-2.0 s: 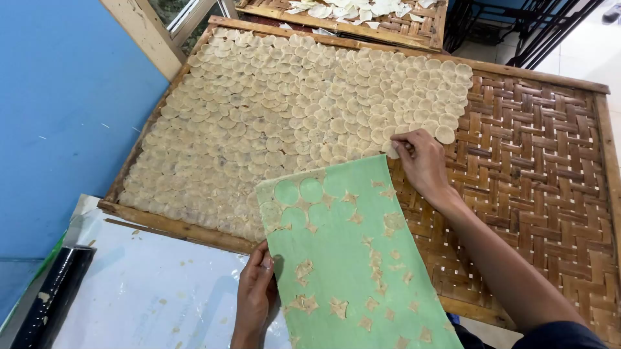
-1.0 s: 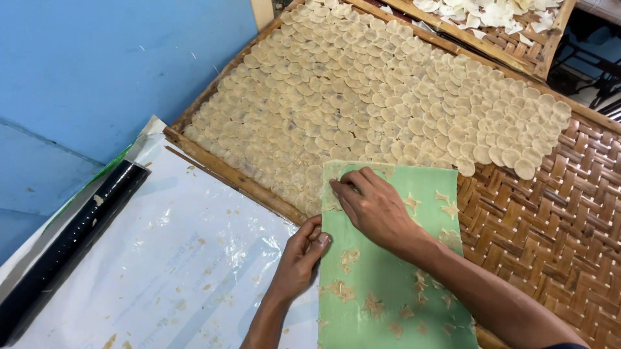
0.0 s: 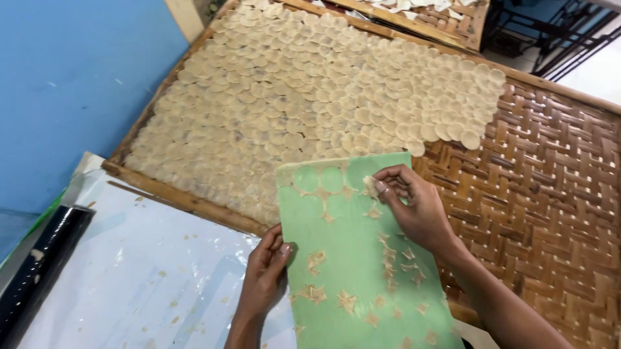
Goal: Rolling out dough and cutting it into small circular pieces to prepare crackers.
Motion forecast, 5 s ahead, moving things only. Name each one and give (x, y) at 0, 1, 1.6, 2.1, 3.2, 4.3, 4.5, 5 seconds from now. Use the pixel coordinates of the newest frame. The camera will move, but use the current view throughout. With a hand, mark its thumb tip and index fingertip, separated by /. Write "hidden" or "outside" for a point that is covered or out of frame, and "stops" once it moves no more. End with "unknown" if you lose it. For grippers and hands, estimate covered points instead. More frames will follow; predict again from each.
green plastic sheet: (359, 254) (363, 254) (358, 268) (302, 264) (355, 314) (355, 324) (357, 348) (359, 335)
thin round dough piece: (371, 186) (422, 162) (424, 157) hidden hidden hidden hidden hidden
thin round dough piece: (412, 224) (412, 224) (412, 224) (412, 224) (382, 255) (342, 322) (327, 345) (352, 310)
left hand: (289, 250)/(296, 223) (290, 249)/(295, 224) (282, 248)/(291, 230) (209, 289)/(214, 268) outside/(273, 347) outside/(252, 334) outside/(307, 344) outside
right hand: (379, 190)/(376, 181) (426, 161)/(426, 157) (430, 159)/(427, 150) (392, 198)/(384, 179) (402, 259)/(396, 248) (355, 330)/(348, 329) outside (360, 317)/(356, 315)

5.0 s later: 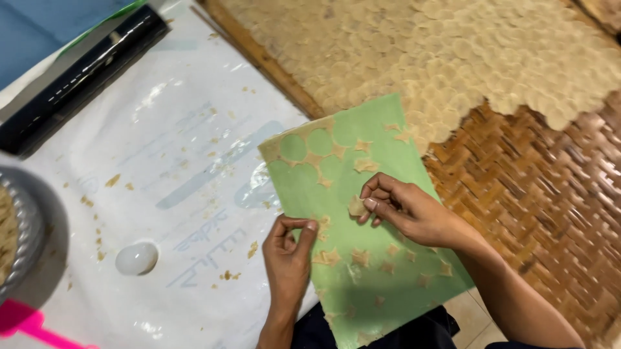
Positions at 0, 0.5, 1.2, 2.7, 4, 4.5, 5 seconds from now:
green plastic sheet: (359, 223) (365, 209) (357, 206) (203, 207) (208, 197) (206, 197) (196, 195)
small white round cutter: (137, 259) (137, 259) hidden (130, 291) (289, 171) (292, 173) (278, 197)
thin round dough piece: (358, 207) (472, 140) (509, 114) hidden hidden hidden hidden
left hand: (315, 226)/(311, 227) (303, 215)/(309, 212) (286, 221)/(265, 202) (131, 297)/(102, 292) (227, 327)/(229, 317) (228, 324)/(228, 310) (228, 320)/(226, 300)
right hand: (370, 205)/(365, 204) (495, 138)/(496, 137) (532, 116)/(541, 104) (309, 239)/(294, 220) (286, 190)/(275, 158) (284, 189)/(270, 162) (272, 221)/(260, 186)

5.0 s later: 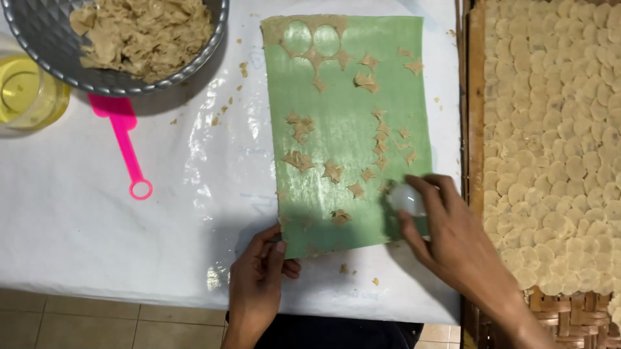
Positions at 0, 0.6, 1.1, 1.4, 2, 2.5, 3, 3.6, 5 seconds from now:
green plastic sheet: (347, 134) (354, 131) (356, 132) (353, 136) (351, 136) (357, 132) (356, 133) (349, 136) (348, 196)
small white round cutter: (406, 199) (319, 203) (322, 239) (299, 176) (341, 165) (290, 165) (378, 213) (403, 208) (384, 77)
left hand: (281, 249)/(286, 231) (295, 250)/(298, 231) (289, 245)/(287, 237) (293, 247)/(282, 237) (301, 252)/(286, 241) (304, 248)/(291, 247) (298, 249)/(287, 241) (291, 236)/(274, 202) (276, 257)/(261, 204)
right hand: (397, 216)/(408, 179) (310, 224)/(320, 185) (312, 257)/(325, 221) (284, 185)/(304, 163) (324, 172)/(348, 155) (274, 171)/(299, 160) (365, 226)/(382, 203) (395, 219)/(403, 197) (378, 89)/(396, 53)

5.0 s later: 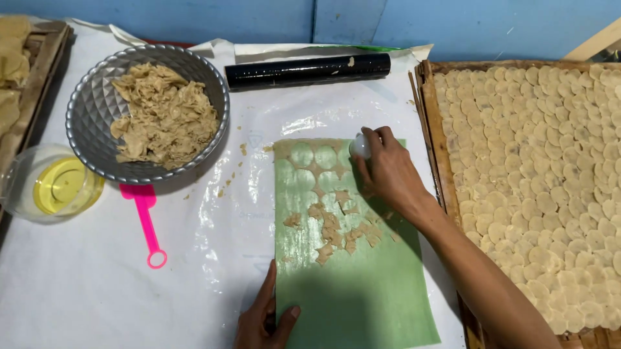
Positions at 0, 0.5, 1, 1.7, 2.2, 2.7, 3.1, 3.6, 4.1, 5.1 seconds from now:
green plastic sheet: (349, 247) (349, 249) (351, 249) (354, 247) (356, 243) (360, 244) (357, 241) (357, 238) (359, 239) (367, 238)
small white round cutter: (360, 146) (342, 164) (335, 141) (278, 174) (420, 149) (394, 168) (409, 190) (384, 233) (384, 235) (472, 180)
left hand: (292, 316)/(274, 266) (291, 318)/(276, 268) (291, 317)/(273, 266) (294, 315)/(277, 265) (297, 311)/(278, 262) (300, 308)/(280, 260) (300, 306)/(280, 258) (303, 300)/(283, 255) (299, 301)/(282, 257) (302, 252)/(303, 251)
right hand: (357, 156)/(366, 128) (340, 180)/(339, 149) (323, 150)/(334, 126) (288, 187)/(263, 163) (418, 157)/(429, 132) (389, 173)/(391, 150) (403, 196)/(405, 167) (379, 244)/(380, 211) (383, 251)/(388, 217) (465, 187)/(489, 171)

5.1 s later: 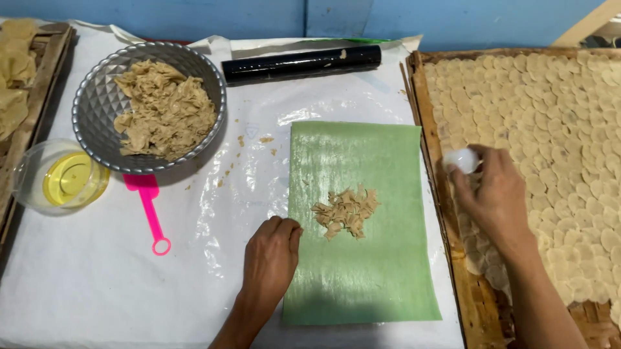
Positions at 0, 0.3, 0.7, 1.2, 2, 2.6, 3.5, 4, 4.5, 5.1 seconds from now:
small white round cutter: (461, 161) (470, 161) (475, 166) stops
black rolling pin: (301, 64) (301, 64) (301, 64) (301, 64) (301, 64) (303, 59) (294, 118) (288, 137) stops
bunch of dough scraps: (346, 211) (352, 209) (349, 207) (332, 210) (310, 198) (326, 208) (340, 195) (347, 215) (338, 201) (327, 201)
left hand: (295, 232)/(296, 230) (327, 215)/(333, 208) (334, 188)/(338, 190) (311, 188)/(313, 182) (288, 145)/(290, 141) (296, 90)/(287, 51) (288, 147)/(261, 140) (276, 165)/(253, 156) (281, 162)/(259, 161) (282, 165)/(260, 158)
right hand: (453, 167)/(476, 151) (474, 174)/(488, 146) (405, 216)/(404, 200) (350, 202)/(345, 187) (311, 194)/(305, 182) (329, 217)/(336, 197) (351, 200)/(349, 187) (362, 227)/(348, 205) (346, 205)/(351, 185) (340, 217)/(333, 190)

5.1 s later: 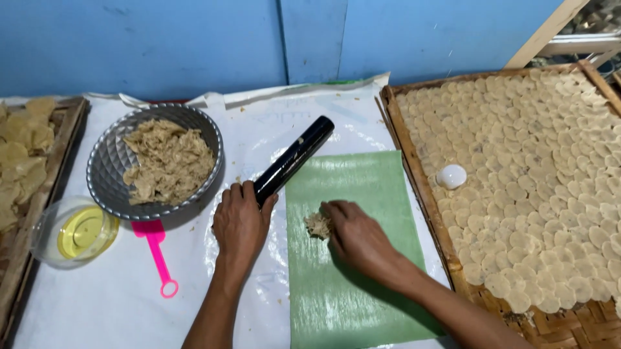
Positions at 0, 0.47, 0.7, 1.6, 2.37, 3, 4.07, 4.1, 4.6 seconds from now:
black rolling pin: (279, 173) (277, 177) (277, 176) (277, 175) (277, 176) (279, 175) (322, 224) (322, 226) (301, 204)
bunch of dough scraps: (319, 225) (321, 243) (326, 235) (319, 236) (322, 235) (317, 235) stops
left hand: (274, 196)/(252, 192) (272, 201)/(250, 194) (272, 200)/(250, 195) (272, 200)/(249, 193) (272, 201)/(250, 194) (272, 201)/(250, 194) (305, 248)/(289, 224) (307, 249)/(291, 226) (282, 230)/(262, 214)
right hand: (333, 238)/(323, 214) (313, 245)/(312, 238) (344, 224)/(346, 211) (309, 247)/(321, 229) (342, 242)/(335, 228) (325, 232)/(325, 232) (363, 223)/(362, 214) (366, 217)/(364, 207) (347, 228)/(342, 219)

